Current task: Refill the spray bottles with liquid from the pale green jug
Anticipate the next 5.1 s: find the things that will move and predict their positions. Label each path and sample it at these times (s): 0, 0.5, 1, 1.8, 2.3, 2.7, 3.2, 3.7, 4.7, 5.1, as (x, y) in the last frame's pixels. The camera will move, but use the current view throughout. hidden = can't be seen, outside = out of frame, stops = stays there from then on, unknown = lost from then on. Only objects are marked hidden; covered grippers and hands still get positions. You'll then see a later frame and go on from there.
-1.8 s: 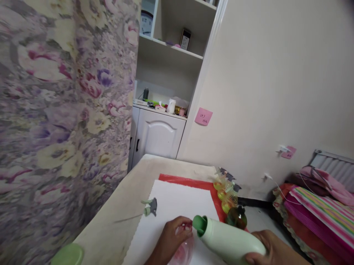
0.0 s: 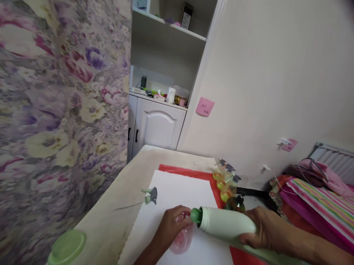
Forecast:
pale green jug: (242, 234) (243, 235) (244, 235) (246, 233) (248, 233) (249, 233) (250, 233) stops

